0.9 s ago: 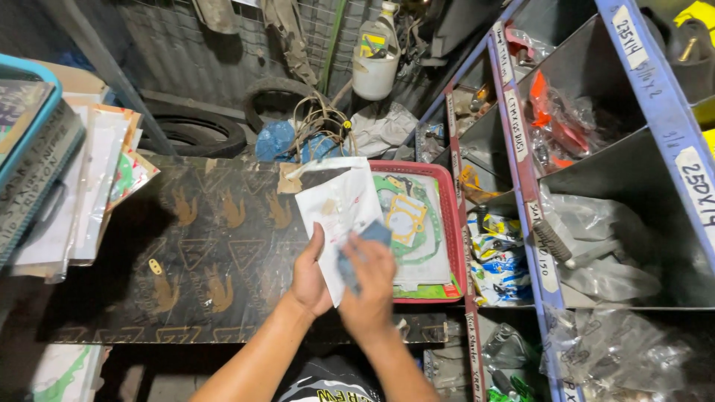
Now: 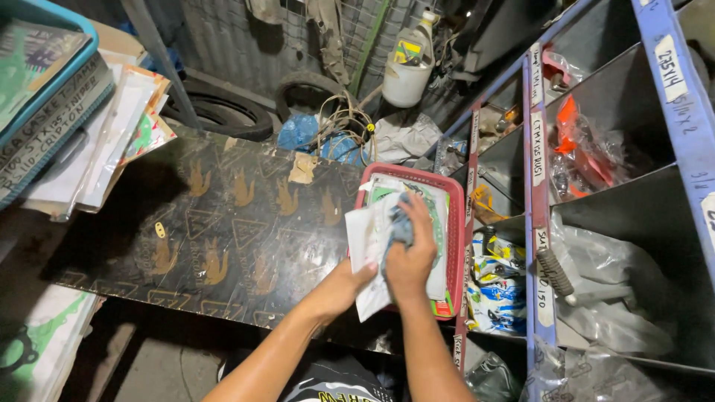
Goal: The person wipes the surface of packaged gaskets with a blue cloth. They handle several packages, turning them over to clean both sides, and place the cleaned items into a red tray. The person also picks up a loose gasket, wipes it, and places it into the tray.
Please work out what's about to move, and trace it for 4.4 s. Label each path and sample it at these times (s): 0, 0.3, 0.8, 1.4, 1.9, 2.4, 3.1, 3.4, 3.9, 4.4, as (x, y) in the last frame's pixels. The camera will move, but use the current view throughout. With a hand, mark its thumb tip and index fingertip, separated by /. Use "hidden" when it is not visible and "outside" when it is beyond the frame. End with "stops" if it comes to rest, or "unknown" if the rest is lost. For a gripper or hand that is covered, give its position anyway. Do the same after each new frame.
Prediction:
blue cloth: (400, 227) (357, 245) (351, 282) (304, 327) (378, 331) (425, 302) (400, 238) (298, 233) outside outside
small white gasket packet: (375, 252) (357, 262) (323, 220) (339, 268) (378, 259) (405, 237) (422, 248) stops
left hand: (375, 269)/(380, 266) (353, 293)/(365, 287) (306, 226)/(301, 220) (312, 239)/(313, 227) (332, 249)/(336, 247) (381, 220)/(380, 220) (386, 243)/(383, 207) (289, 235)/(293, 210) outside outside
right hand: (403, 239)/(397, 202) (342, 254)/(344, 224) (356, 242)/(347, 239) (299, 271)/(309, 257) (380, 290)/(382, 290) (433, 264)/(433, 261) (427, 209)/(413, 211) (298, 205)/(298, 204) outside outside

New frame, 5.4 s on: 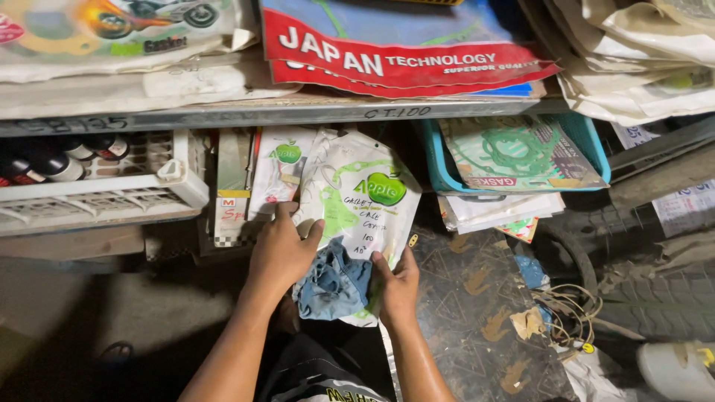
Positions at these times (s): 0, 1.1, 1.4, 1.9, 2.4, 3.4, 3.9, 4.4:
blue cloth: (333, 284) (389, 329) (451, 348) (479, 348) (463, 338) (534, 371) (511, 385) (523, 382)
large white and green Apple gasket packet: (355, 226) (531, 317) (591, 359) outside (611, 382) (696, 379) (607, 368) (616, 367)
left hand: (321, 223)/(295, 211) (443, 282)/(406, 294) (503, 313)/(490, 311) (521, 316)/(516, 315) (506, 318)/(510, 319) (545, 312)/(555, 314) (528, 304)/(524, 310) (538, 305)/(515, 313)
right hand: (368, 252)/(381, 236) (499, 345)/(503, 330) (538, 392)/(542, 385) outside/(598, 400) (565, 387)/(573, 383) (556, 395)/(559, 380) (563, 384)/(574, 375) (519, 370)/(576, 352)

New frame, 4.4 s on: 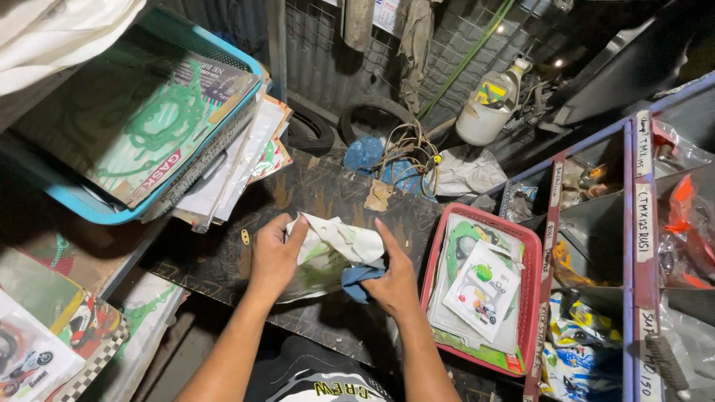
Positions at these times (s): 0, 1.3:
blue cloth: (361, 280) (387, 281)
large white and green Apple gasket packet: (328, 257) (355, 270)
left hand: (309, 222)/(301, 245) (359, 248)/(374, 242)
right hand: (353, 274)/(375, 218) (394, 255)/(401, 234)

